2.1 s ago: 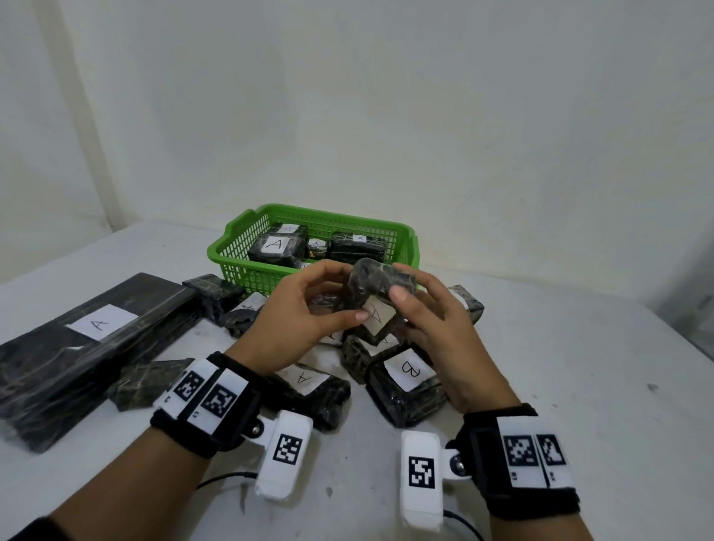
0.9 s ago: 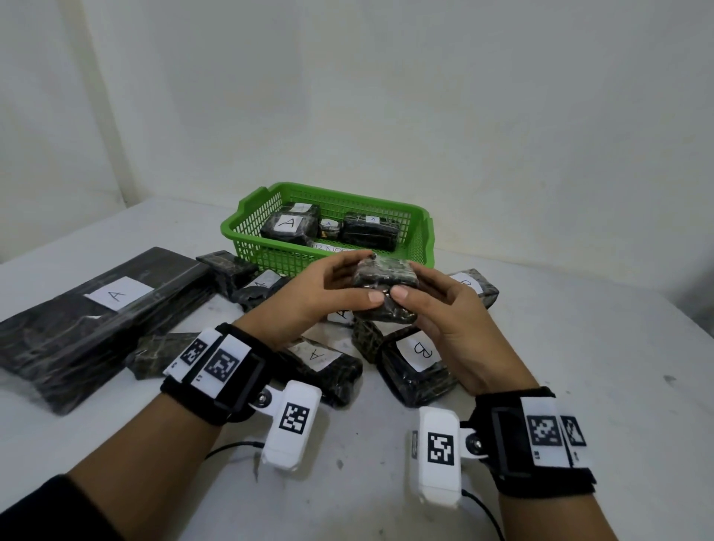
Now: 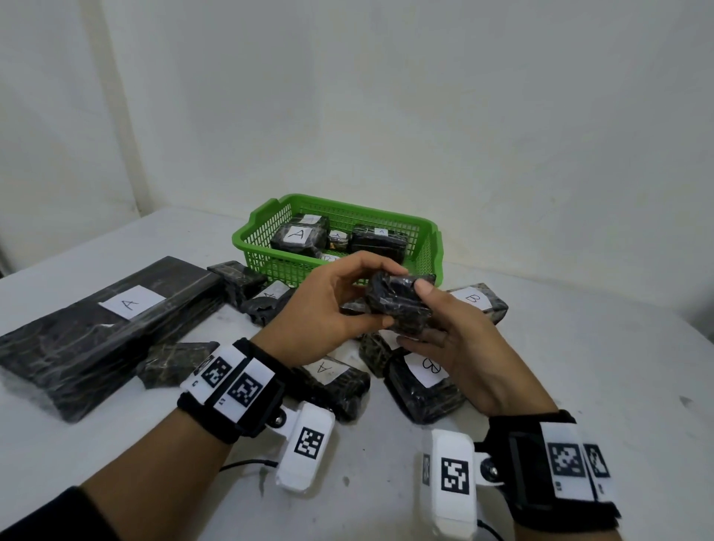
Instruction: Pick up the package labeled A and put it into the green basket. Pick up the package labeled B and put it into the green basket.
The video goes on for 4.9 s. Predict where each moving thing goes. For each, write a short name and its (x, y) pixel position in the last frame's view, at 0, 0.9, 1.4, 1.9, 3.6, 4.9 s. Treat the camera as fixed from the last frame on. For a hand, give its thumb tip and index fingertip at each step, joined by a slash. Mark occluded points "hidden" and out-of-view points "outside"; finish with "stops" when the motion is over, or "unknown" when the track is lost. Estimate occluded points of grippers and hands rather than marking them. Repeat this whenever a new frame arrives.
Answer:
small black wrapped package with cream label A: (398, 300) (403, 292) (390, 272) (377, 229) (348, 240) (347, 247)
small dark wrapped package labeled B: (175, 364) (175, 364) (175, 364) (175, 364) hidden (139, 357)
left hand: (389, 321)/(394, 274) (389, 315)/(384, 259) (402, 314)/(364, 242) (360, 214)/(357, 228) (346, 231)/(331, 225) (167, 390)/(191, 346)
right hand: (411, 285)/(396, 291) (404, 335)/(420, 261) (412, 274)/(398, 280) (396, 225)/(398, 226) (365, 238)/(373, 236) (194, 379)/(201, 345)

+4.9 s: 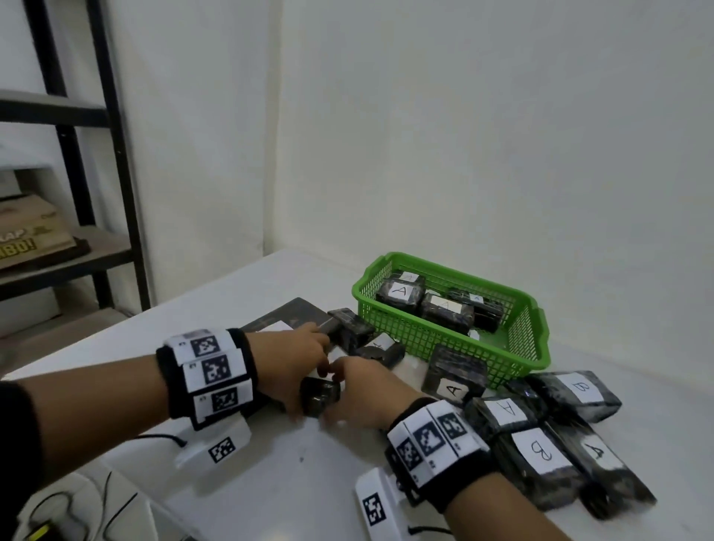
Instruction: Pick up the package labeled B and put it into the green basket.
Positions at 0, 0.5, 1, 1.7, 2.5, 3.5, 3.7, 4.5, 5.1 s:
small dark wrapped package labeled B: (320, 394) (378, 339) (520, 358) (523, 370) (532, 381) (537, 380) (540, 388) (544, 381) (540, 382)
left hand: (300, 418)/(316, 381) (365, 353)/(370, 335) (486, 365)/(492, 352) (489, 365)/(491, 355) (497, 394)/(509, 354) (495, 381)/(503, 343) (501, 393)/(514, 355) (498, 384)/(504, 347) (495, 391)/(503, 348)
right hand: (323, 413)/(326, 383) (372, 361)/(380, 332) (497, 365)/(505, 352) (515, 379)/(519, 360) (516, 387)/(513, 371) (523, 382)/(521, 357) (529, 382)/(514, 367) (524, 389)/(530, 358) (537, 380)/(531, 363)

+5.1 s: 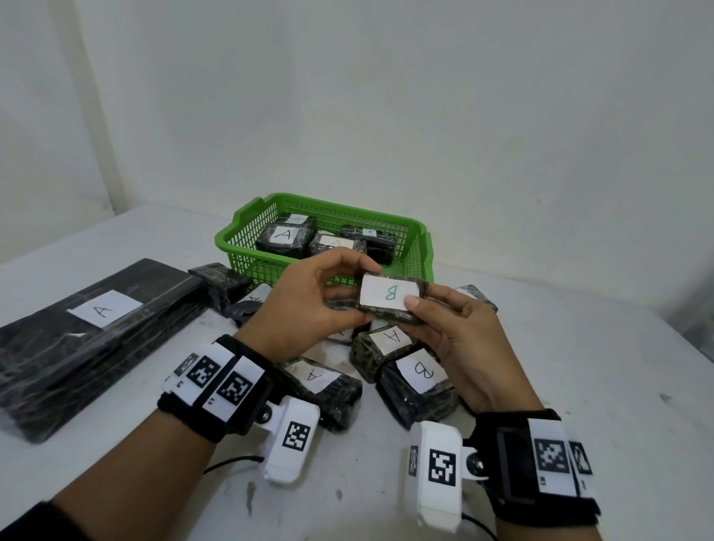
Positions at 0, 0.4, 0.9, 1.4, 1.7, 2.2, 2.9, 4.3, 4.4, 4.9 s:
small dark wrapped package labeled B: (392, 298) (396, 307) (391, 304) (390, 302) (383, 297) (387, 295) (387, 306) (395, 295) (397, 296) (419, 269)
left hand: (371, 321)/(374, 273) (385, 319)/(393, 263) (391, 328)/(398, 284) (393, 323)/(393, 291) (386, 320)/(386, 279) (381, 336)/(384, 264) (391, 321)/(397, 283) (374, 309)/(380, 261) (376, 312)/(382, 261) (371, 271)/(373, 251)
right hand: (412, 300)/(409, 284) (399, 310)/(419, 265) (394, 305)/(381, 300) (396, 306)/(383, 294) (389, 309)/(391, 287) (406, 298)/(401, 276) (401, 303)/(388, 287) (411, 301)/(398, 298) (412, 299)/(402, 295) (430, 273)/(424, 275)

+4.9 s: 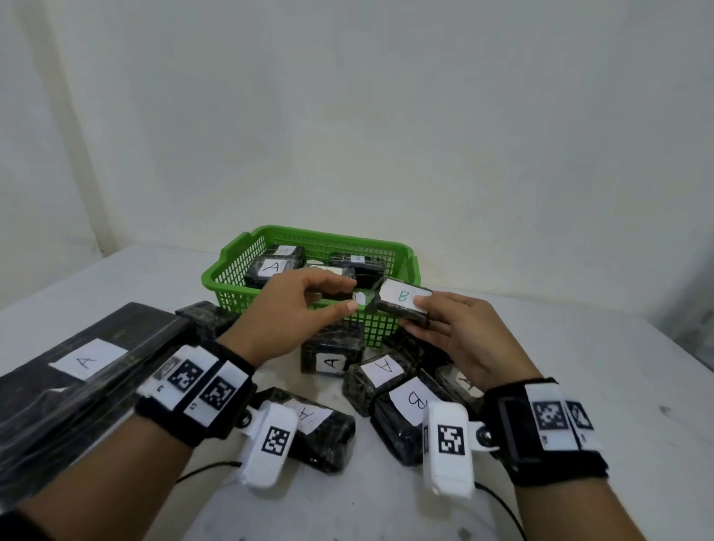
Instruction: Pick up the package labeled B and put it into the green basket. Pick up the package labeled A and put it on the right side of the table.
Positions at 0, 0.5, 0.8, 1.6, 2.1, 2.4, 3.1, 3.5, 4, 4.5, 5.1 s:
small dark wrapped package labeled B: (403, 300) (376, 280) (370, 281) (361, 288) (363, 284) (363, 283) (371, 290) stops
flat black wrapped package labeled A: (461, 384) (461, 384) (461, 384) (461, 384) (461, 384) (461, 384) (461, 384) (461, 384) (461, 384) (461, 384) (484, 391)
left hand: (356, 304)/(357, 283) (365, 309)/(352, 312) (364, 310)/(347, 315) (361, 305)/(353, 308) (361, 307)/(355, 309) (362, 305)/(356, 308) (358, 308)/(352, 308) (333, 307)/(343, 286) (355, 376)/(365, 346) (426, 385)/(429, 353) (451, 380)/(462, 366)
right hand: (415, 301)/(411, 303) (380, 279)/(383, 276) (379, 270)/(388, 269) (373, 290)/(378, 291) (373, 293)/(381, 290) (376, 291)/(382, 289) (400, 256)/(419, 233) (371, 327)/(394, 270) (394, 398)/(389, 330) (468, 400)/(467, 347) (468, 418)/(472, 367)

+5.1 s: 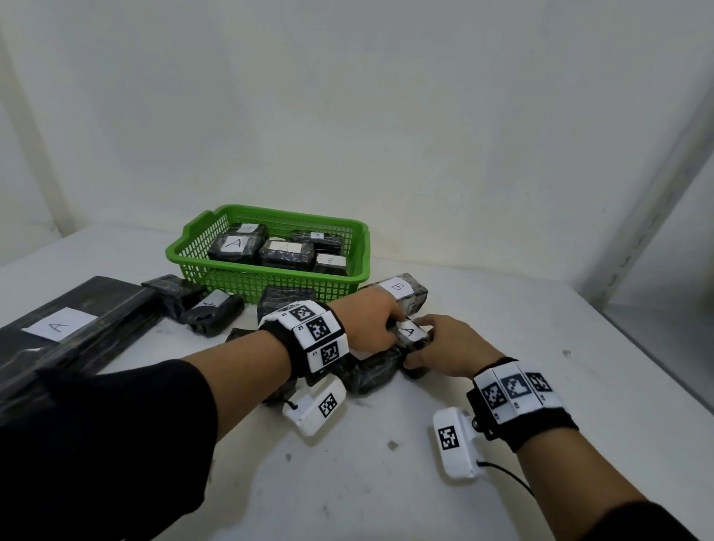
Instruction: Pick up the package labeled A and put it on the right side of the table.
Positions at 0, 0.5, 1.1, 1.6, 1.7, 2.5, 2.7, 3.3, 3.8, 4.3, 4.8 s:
flat black wrapped package labeled A: (412, 337) (406, 284) (308, 252) (283, 256) (282, 265) (285, 278) (291, 285) (293, 281) (296, 280) (306, 288) (299, 284)
left hand: (389, 332)/(401, 321) (406, 303)/(393, 266) (307, 270)/(309, 254) (279, 265)/(285, 255) (277, 270)/(282, 254) (276, 310)/(278, 255) (288, 277)/(290, 264) (282, 266)/(289, 267) (287, 298)/(286, 259) (292, 285)/(296, 263) (297, 296)/(292, 262)
right hand: (404, 363)/(412, 323) (425, 302)/(429, 265) (330, 261)/(345, 243) (305, 276)/(322, 252) (312, 282)/(325, 255) (309, 283)/(320, 267) (317, 292)/(322, 279) (308, 299)/(324, 272) (317, 280)/(319, 274) (308, 292)/(325, 271) (315, 292)/(331, 266)

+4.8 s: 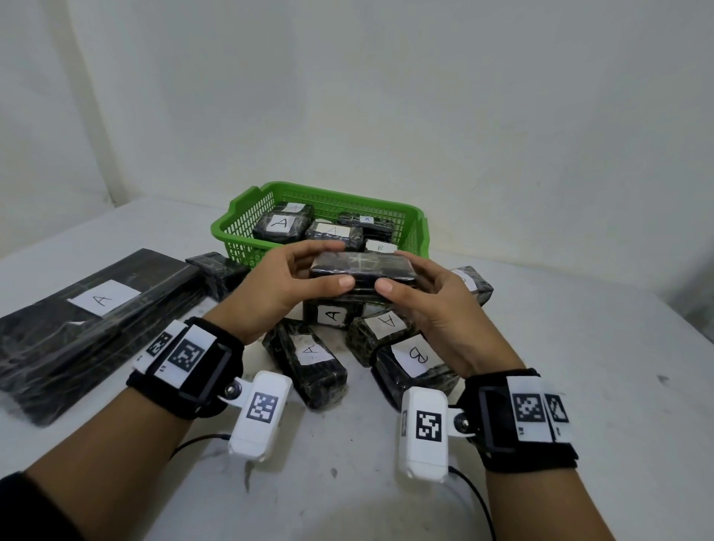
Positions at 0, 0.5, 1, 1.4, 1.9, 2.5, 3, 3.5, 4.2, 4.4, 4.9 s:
flat black wrapped package labeled A: (363, 274) (360, 283) (367, 276) (371, 254) (371, 283) (359, 280) (353, 285) (365, 262) (360, 276) (357, 273) (386, 269)
left hand: (354, 288)/(347, 248) (347, 275)/(350, 260) (346, 269)/(348, 251) (332, 279)/(337, 245) (359, 295)/(351, 252) (353, 299)/(349, 247) (354, 267)/(339, 235) (354, 288)/(352, 233) (354, 276)/(365, 265) (350, 271)/(365, 267) (332, 235)/(353, 240)
right hand: (378, 285)/(390, 255) (383, 289)/(384, 274) (379, 295)/(391, 267) (403, 251)/(381, 257) (366, 276)/(372, 263) (368, 294)/(381, 252) (374, 291)/(376, 266) (383, 271)/(368, 265) (379, 295)/(374, 258) (377, 291)/(373, 259) (411, 265)/(411, 255)

